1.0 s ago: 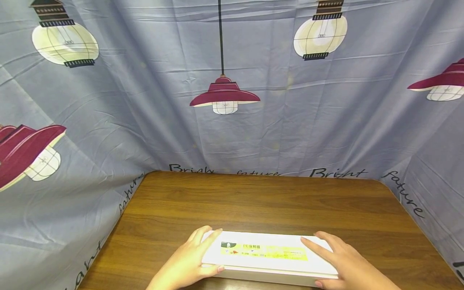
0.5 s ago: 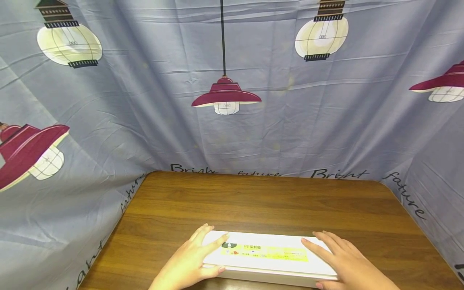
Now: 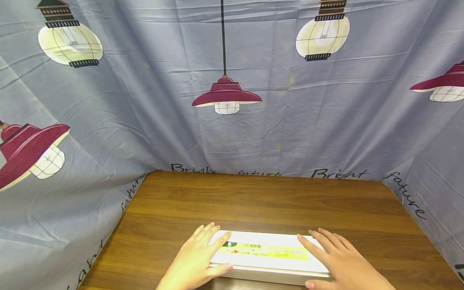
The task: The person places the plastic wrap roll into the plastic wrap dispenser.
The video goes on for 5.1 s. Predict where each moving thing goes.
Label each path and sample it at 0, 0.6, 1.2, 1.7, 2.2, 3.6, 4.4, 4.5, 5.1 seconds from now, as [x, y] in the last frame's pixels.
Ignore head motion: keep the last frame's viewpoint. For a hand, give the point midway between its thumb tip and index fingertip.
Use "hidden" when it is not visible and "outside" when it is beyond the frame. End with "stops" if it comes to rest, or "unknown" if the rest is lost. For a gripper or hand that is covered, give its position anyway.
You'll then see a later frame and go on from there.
left hand: [235, 251] [249, 246] [252, 250] [254, 252] [256, 251] [256, 251] [252, 252] stops
right hand: [308, 260] [281, 256] stops

